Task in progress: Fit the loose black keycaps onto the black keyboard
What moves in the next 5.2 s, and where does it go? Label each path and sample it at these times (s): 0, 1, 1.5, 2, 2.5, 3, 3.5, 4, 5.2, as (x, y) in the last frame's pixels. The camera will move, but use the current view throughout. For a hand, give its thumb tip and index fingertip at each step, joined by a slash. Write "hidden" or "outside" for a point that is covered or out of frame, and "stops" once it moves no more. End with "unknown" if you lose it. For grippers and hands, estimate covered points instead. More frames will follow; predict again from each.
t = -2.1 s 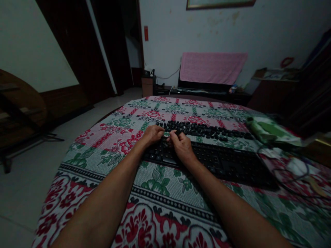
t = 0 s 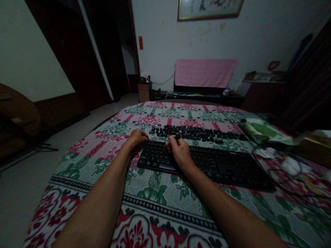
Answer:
small black keycap puller: (177, 138) (177, 138) (163, 146) (159, 149) (154, 152) (163, 143) (180, 136) stops
black keycap: (148, 138) (156, 133) hidden hidden hidden hidden hidden hidden hidden
black keycap: hidden hidden hidden hidden hidden (156, 147) (170, 144) (166, 147) (151, 134)
left hand: (147, 140)/(148, 139) (154, 136)/(156, 131) (154, 137)/(156, 136) (153, 138)/(156, 137) (154, 138)/(157, 137) (154, 138)/(156, 138) (167, 146)/(170, 145) (165, 146)/(161, 149) (150, 136)/(151, 133)
right hand: (170, 137)/(168, 140) (170, 137)/(167, 140) (158, 149)/(154, 152) (153, 153)/(151, 155) (149, 155)/(148, 157) (158, 143)/(156, 147) (172, 134)/(170, 137) (173, 134)/(172, 136) (171, 135)/(170, 139)

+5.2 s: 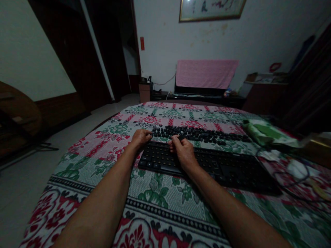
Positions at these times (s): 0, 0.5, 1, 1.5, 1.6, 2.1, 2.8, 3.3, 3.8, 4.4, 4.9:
small black keycap puller: (181, 138) (180, 138) (177, 139) (167, 145) (167, 145) (156, 145) (157, 147) (153, 148) (152, 147) (157, 145) (160, 143)
left hand: (151, 136)/(152, 133) (150, 137)/(151, 133) (150, 135)/(151, 132) (150, 135)/(151, 132) (150, 137)/(152, 135) (153, 141)/(153, 141) (153, 143)/(154, 143) (153, 143)/(154, 143) (153, 143)/(154, 143) (153, 144)/(154, 142) (153, 141)/(153, 141)
right hand: (173, 136)/(171, 140) (173, 136)/(171, 140) (169, 138)/(167, 140) (159, 147)/(158, 150) (159, 146)/(158, 149) (150, 146)/(147, 146) (149, 151)/(148, 150) (147, 153)/(145, 153) (146, 152)/(145, 151) (143, 155)/(144, 156) (152, 143)/(152, 146)

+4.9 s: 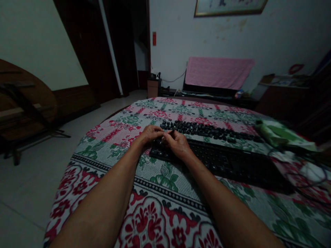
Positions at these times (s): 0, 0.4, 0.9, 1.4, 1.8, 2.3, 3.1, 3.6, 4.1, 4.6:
small black keycap puller: (172, 134) (180, 132) (182, 132) (183, 132) (183, 133) (182, 133) (189, 130) (185, 131) stops
wide black keycap: (163, 138) (170, 134) (155, 128) stops
left hand: (165, 133)/(164, 133) (170, 134)/(169, 138) (155, 127)/(154, 127) (157, 127)/(156, 125) (156, 128)/(155, 127) (155, 125)/(156, 124) unknown
right hand: (165, 133)/(164, 136) (173, 130)/(172, 132) (176, 131)/(175, 132) (176, 130)/(174, 133) (176, 131)/(174, 133) (176, 131)/(174, 134) (180, 128)/(179, 131) (178, 130)/(177, 132) stops

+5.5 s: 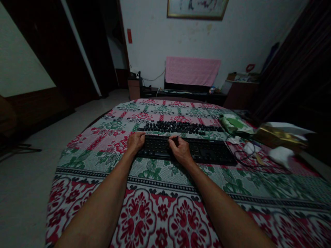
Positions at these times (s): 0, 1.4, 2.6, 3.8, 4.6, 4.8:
small black keycap puller: (175, 140) (150, 145) (158, 137) (168, 136) stops
black keycap: hidden hidden (151, 143) hidden (142, 132) (143, 131)
right hand: (170, 141)/(169, 140) (144, 150)/(143, 149) (152, 139)/(152, 140) (162, 134)/(162, 137) stops

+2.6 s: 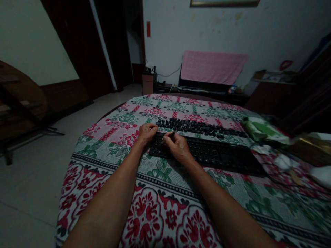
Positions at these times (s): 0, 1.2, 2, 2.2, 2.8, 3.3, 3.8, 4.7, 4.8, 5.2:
small black keycap puller: (172, 136) (182, 135) stops
black keycap: (163, 141) hidden (154, 128) (155, 127) (155, 127) (155, 128) (155, 128) (153, 126) stops
right hand: (165, 137)/(164, 137) (176, 133)/(175, 135) stops

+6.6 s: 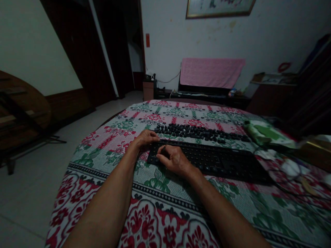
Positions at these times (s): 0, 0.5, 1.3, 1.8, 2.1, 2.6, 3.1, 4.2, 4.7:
small black keycap puller: (164, 151) (165, 147) (167, 145) (179, 140) (176, 141) (173, 143) stops
black keycap: hidden hidden (161, 152) (169, 143) (167, 143) (162, 136) (158, 133) (156, 131) hidden
left hand: (161, 140)/(159, 140) (161, 140)/(159, 140) (161, 141)/(159, 140) (166, 139)/(164, 142) (168, 144)/(167, 145) (161, 135)/(162, 136) (158, 133)/(158, 133) (155, 132)/(156, 130) (160, 137)/(160, 138)
right hand: (159, 156)/(157, 156) (159, 151)/(158, 153) (160, 150)/(159, 151) (172, 139)/(171, 140) (170, 141)/(169, 141) (169, 144)/(168, 144) (169, 143)/(169, 143) (170, 143)/(169, 143) (169, 148)/(168, 149)

